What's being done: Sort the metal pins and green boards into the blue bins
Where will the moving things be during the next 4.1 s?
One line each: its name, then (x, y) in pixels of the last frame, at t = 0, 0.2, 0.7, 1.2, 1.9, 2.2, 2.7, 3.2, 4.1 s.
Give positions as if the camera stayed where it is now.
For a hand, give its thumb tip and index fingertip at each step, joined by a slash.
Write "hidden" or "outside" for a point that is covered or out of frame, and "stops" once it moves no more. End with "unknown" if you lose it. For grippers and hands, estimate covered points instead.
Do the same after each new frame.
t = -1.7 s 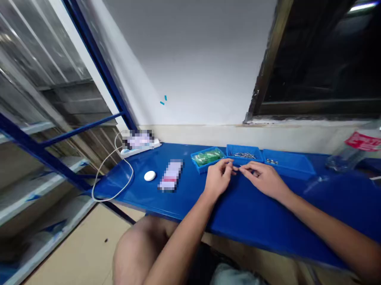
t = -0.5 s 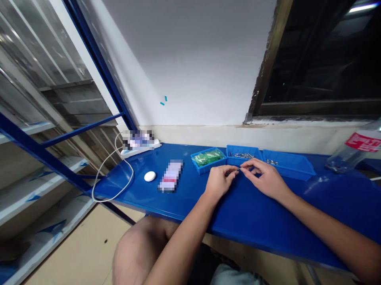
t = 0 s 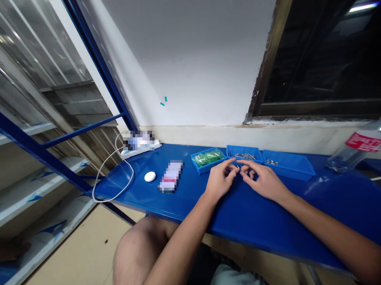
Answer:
left hand: (239, 170)/(238, 159) (239, 167)/(234, 156) (238, 172)/(231, 154) (242, 180)/(241, 161) (232, 175)/(238, 172) (229, 175)/(237, 174) (229, 172)/(235, 168) (238, 170)/(238, 168) (235, 173)/(237, 164)
right hand: (243, 173)/(236, 163) (245, 171)/(239, 165) (241, 173)/(237, 170) (244, 174)/(245, 177) (245, 159)/(246, 168) (244, 164)/(245, 172) (241, 169)/(241, 170) (240, 172)/(240, 167) (241, 172)/(240, 171)

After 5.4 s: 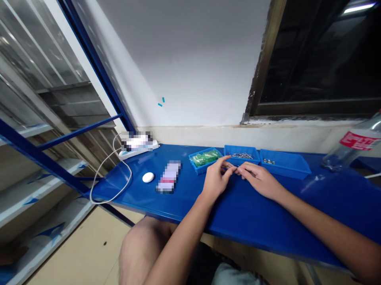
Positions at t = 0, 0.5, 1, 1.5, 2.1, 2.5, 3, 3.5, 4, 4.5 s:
left hand: (235, 168)/(233, 157) (230, 175)/(234, 173) (225, 174)/(233, 172) (235, 173)/(238, 166) (233, 170)/(236, 167) (233, 172)/(234, 170) (238, 169)/(235, 164) (235, 173)/(227, 154) (236, 179)/(234, 158) (229, 166)/(227, 154)
right hand: (239, 170)/(237, 176) (244, 160)/(242, 167) (237, 170)/(238, 175) (238, 170)/(237, 168) (238, 172)/(236, 172) (242, 170)/(239, 171) (242, 173)/(238, 168) (239, 173)/(233, 171) (238, 173)/(238, 176) (237, 173)/(233, 177)

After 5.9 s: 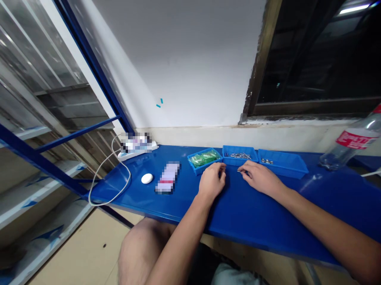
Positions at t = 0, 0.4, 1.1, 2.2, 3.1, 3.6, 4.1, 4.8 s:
left hand: (223, 172)/(228, 167) (223, 173)/(228, 168) (236, 174)/(240, 168) (234, 177)/(232, 157) (236, 169)/(234, 174) (232, 174)/(234, 170) (230, 172)/(234, 170) (238, 172)/(237, 175)

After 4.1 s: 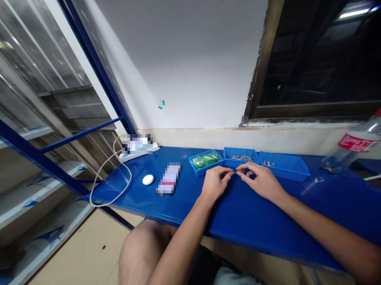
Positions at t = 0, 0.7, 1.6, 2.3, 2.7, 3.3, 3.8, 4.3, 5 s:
thin metal pin: (235, 173) (240, 173) (235, 172) (237, 174) (236, 173) (236, 174) (247, 164) hidden hidden
left hand: (232, 174)/(236, 172) (240, 174)/(238, 178) (231, 175)/(235, 172) (237, 172)/(237, 176) (236, 176)/(236, 172) (235, 176)/(235, 170) (235, 176)/(236, 172) (244, 185)/(240, 174) (270, 194)/(258, 176)
right hand: (240, 173)/(237, 172) (241, 174)/(238, 173) (239, 172)/(237, 170) (240, 175)/(237, 174) (239, 173)/(237, 173) (240, 176)/(238, 176) (248, 167)/(245, 162) (252, 161)/(249, 160) (283, 171)/(283, 153)

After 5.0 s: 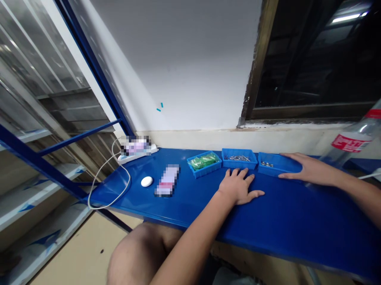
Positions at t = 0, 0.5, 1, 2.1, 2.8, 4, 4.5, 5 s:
long blue plastic bin: (280, 165) (288, 168) hidden (246, 171) (238, 169) (262, 155) (284, 165) (303, 175)
small bunch of metal pins: (267, 165) (272, 167) hidden (237, 181) (233, 188) (239, 186) (238, 184) (235, 184)
left hand: (267, 195)/(256, 177) (266, 196)/(256, 179) (258, 204)/(239, 169) (250, 199)/(231, 166) (251, 200)/(241, 169) (254, 193)/(246, 177) (246, 186)/(243, 185) (242, 185)/(239, 183)
right hand: (280, 172)/(280, 154) (290, 174)/(286, 155) unknown

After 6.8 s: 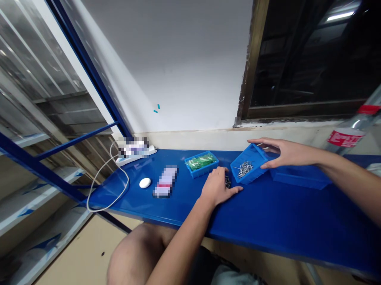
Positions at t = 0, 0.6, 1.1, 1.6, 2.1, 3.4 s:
small blue plastic bin: (249, 164) (239, 168) (229, 170) (225, 168) (227, 167) (243, 143)
bunch of long metal pins: (245, 169) (231, 180) (232, 182) (233, 183) stops
left hand: (243, 190)/(230, 171) (249, 196)/(232, 163) (248, 197)/(237, 166) (247, 196)/(235, 166) (247, 194)/(237, 169) (249, 194)/(235, 171)
right hand: (263, 166)/(248, 141) (240, 173)/(231, 139) (227, 179)/(221, 140) (224, 182)/(215, 142) (229, 182)/(216, 144) (243, 154)/(237, 136)

